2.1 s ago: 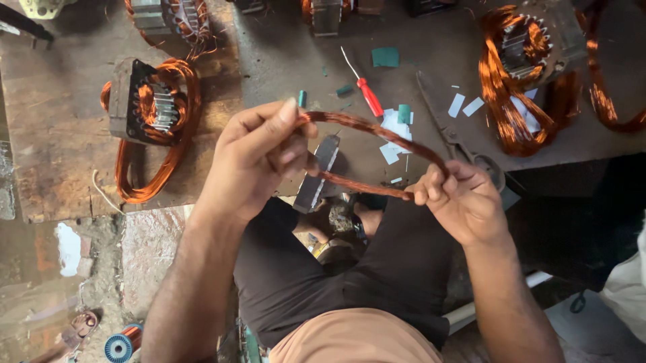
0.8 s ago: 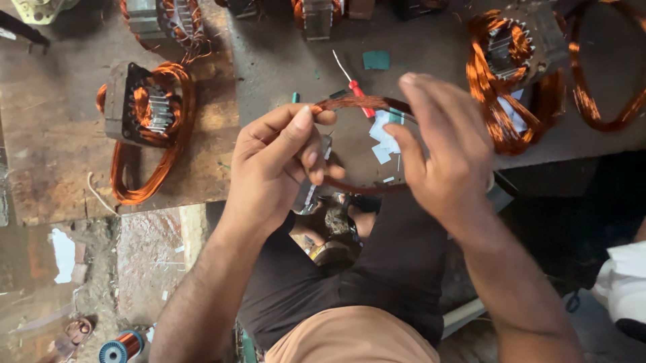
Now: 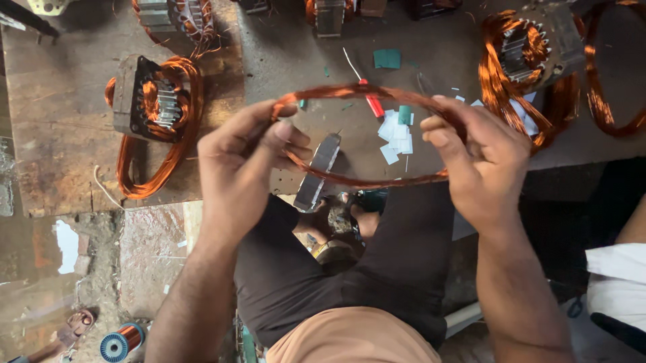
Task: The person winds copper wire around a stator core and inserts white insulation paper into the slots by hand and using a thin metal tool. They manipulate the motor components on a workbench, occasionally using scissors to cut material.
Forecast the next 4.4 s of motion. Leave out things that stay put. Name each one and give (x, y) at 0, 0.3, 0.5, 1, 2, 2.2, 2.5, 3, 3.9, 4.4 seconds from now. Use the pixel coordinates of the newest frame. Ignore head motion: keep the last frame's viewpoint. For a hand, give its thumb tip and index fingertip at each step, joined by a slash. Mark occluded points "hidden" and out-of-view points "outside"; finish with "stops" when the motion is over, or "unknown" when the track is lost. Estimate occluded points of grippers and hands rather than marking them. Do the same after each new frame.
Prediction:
loose copper wire coil: (368, 136) (353, 130) (363, 145) (357, 154) (249, 75) (249, 87) (251, 92) stops
left hand: (284, 127)/(292, 107) (269, 124)/(279, 117) (264, 124)/(289, 136) (242, 139)/(275, 141) (190, 125)/(201, 121) (208, 122)/(216, 120) (215, 131)/(196, 115) (329, 203)/(281, 164) (328, 189)/(283, 143) (330, 187)/(288, 141)
right hand: (436, 133)/(440, 106) (446, 142)/(431, 130) (463, 152)/(450, 107) (468, 153)/(459, 118) (411, 155)/(399, 128) (397, 164)/(385, 148) (386, 174)/(381, 161) (353, 184)/(352, 172) (347, 200)/(363, 155) (354, 193)/(371, 150)

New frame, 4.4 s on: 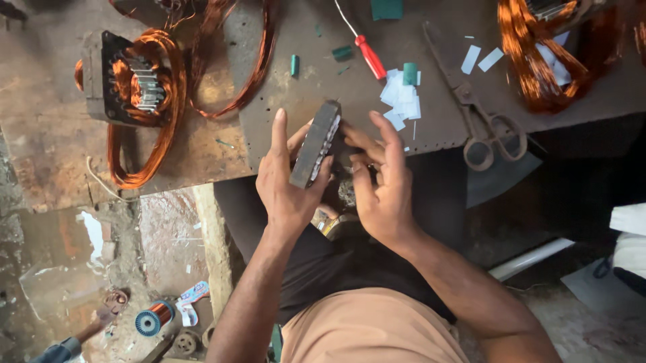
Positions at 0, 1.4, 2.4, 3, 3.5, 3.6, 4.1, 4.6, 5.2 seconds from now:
unwound stator core with white slot insulation: (316, 144) (315, 141) (318, 140) (310, 145) (313, 131) (313, 131) (279, 137) (275, 143) (278, 146)
red-handled thin metal tool: (363, 45) (363, 45) (363, 45) (363, 45) (371, 36) (372, 34) (350, 193) (325, 198) (312, 191)
left hand: (330, 159)/(275, 110) (325, 163)/(285, 113) (332, 174)/(290, 118) (314, 167)/(291, 133) (319, 134)/(296, 90) (343, 122)/(310, 81) (287, 116)/(273, 98) (286, 131)/(275, 128) (292, 145)/(276, 129)
right hand: (356, 164)/(372, 114) (351, 190)/(357, 157) (356, 188)/(362, 161) (342, 195)/(339, 171) unknown

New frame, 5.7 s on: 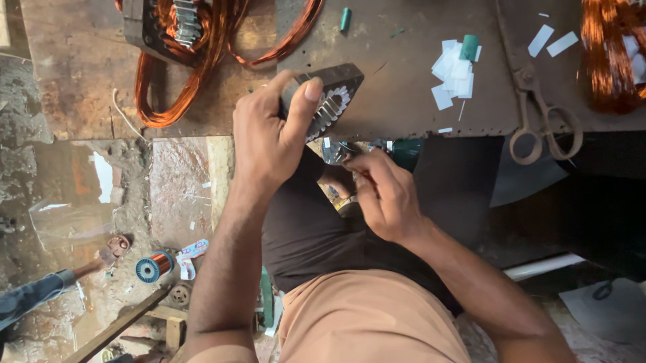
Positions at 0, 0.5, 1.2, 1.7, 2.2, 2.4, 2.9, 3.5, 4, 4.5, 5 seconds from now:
unwound stator core with white slot insulation: (322, 101) (324, 100) (324, 103) (333, 101) (330, 100) (336, 95) (346, 84) (359, 85) (357, 92) (369, 94) (364, 96)
red-handled thin metal tool: (353, 157) (349, 160) (344, 163) (352, 150) (360, 135) (363, 129) (364, 121) (390, 130) (411, 138) (378, 144) (369, 158)
left hand: (317, 84)/(306, 86) (322, 83)/(306, 81) (324, 78)/(309, 81) (337, 94)/(318, 85) (332, 84)/(313, 82) (347, 78)/(325, 69) (389, 68)/(360, 50) (397, 83)/(368, 40) (396, 86)/(363, 50) (403, 85)/(378, 65) (396, 84)/(363, 75)
right hand: (356, 173)/(346, 155) (331, 167)/(320, 128) (350, 164)/(340, 136) (331, 175)/(334, 134) (354, 165)/(342, 131) (378, 151)/(364, 123) (378, 140)/(363, 113) (377, 138)/(369, 117) (399, 133)/(393, 110) (386, 156)/(377, 132) (373, 158)/(361, 134)

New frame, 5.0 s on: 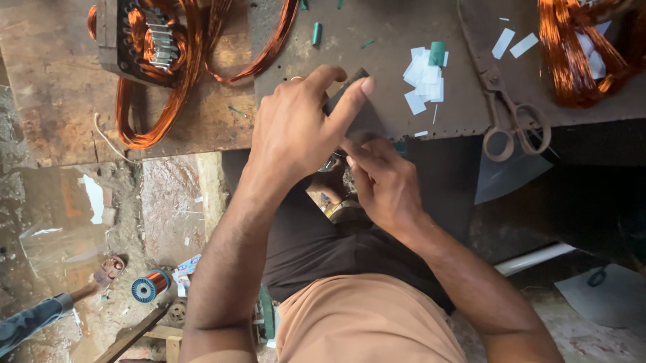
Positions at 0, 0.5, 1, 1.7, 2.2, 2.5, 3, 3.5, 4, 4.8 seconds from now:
unwound stator core with white slot insulation: (340, 100) (342, 101) (342, 100) (342, 101) (340, 106) (344, 105) (345, 93) (336, 117) stops
red-handled thin metal tool: (348, 159) hidden hidden (348, 159) (375, 142) (404, 130) (394, 131) (396, 138) stops
left hand: (367, 87)/(339, 81) (369, 87)/(341, 77) (370, 86)/(343, 81) (370, 88)/(344, 81) (351, 85)/(326, 61) (317, 83)/(331, 75) (380, 77)/(352, 62) (336, 116)/(323, 85) (343, 140)/(290, 103) (349, 131)/(290, 104)
right hand: (356, 160)/(342, 136) (355, 164)/(338, 139) (373, 153)/(358, 127) (350, 166)/(349, 129) (373, 154)/(369, 128) (397, 127)/(398, 98) (388, 134)/(385, 106) (383, 133)/(381, 116) stops

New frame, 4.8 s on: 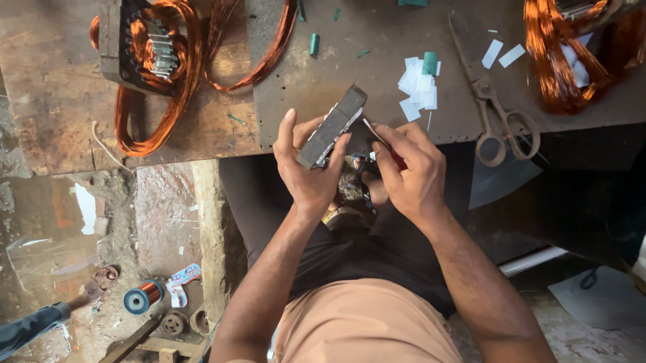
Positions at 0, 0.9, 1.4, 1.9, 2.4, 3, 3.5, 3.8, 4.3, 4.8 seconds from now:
unwound stator core with white slot insulation: (332, 127) (335, 109) (335, 113) (331, 117) (334, 118) (338, 117) (335, 118) stops
red-handled thin metal tool: (387, 147) (391, 148) (387, 144) (374, 148) (363, 144) hidden hidden hidden (357, 135) (357, 135)
left hand: (345, 139)/(289, 113) (360, 115)/(331, 66) (325, 103)/(319, 85) (321, 121)/(314, 89) (320, 119)/(319, 94) (325, 122)/(320, 94) (322, 121)/(318, 93) (320, 120)/(320, 92) (321, 121)/(320, 95) (322, 120)/(323, 97)
right hand: (377, 145)/(377, 126) (378, 143)/(378, 125) (375, 142)/(374, 125) (371, 151)/(368, 129) (364, 149)/(361, 134) (357, 143)/(350, 127) (361, 150)/(348, 127) (367, 158)/(351, 125) (369, 153)/(356, 130) (371, 155)/(359, 134)

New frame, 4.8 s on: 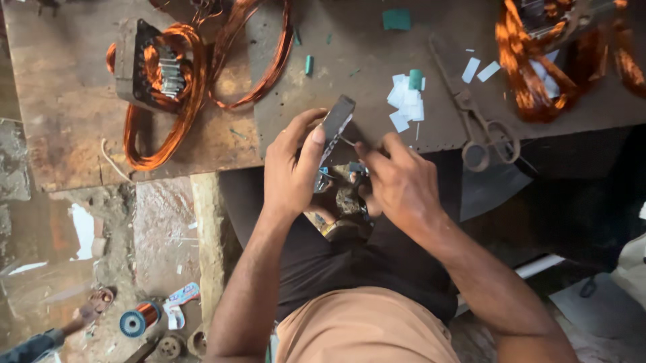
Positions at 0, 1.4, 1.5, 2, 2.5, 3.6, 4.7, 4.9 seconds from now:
red-handled thin metal tool: (353, 144) (357, 178) (357, 179) (357, 179) (357, 179) (358, 178) hidden hidden
left hand: (321, 129)/(321, 109) (297, 110)/(308, 96) (311, 117)/(315, 100) (316, 128)/(323, 104) (317, 129)/(322, 110) (322, 133)/(326, 111) stops
right hand: (367, 162)/(355, 143) (341, 184)/(341, 141) (341, 185)/(341, 141) (342, 184)/(342, 141) (342, 184)/(342, 141) (342, 183)/(342, 142) (343, 151)/(342, 144) (342, 152)/(342, 144)

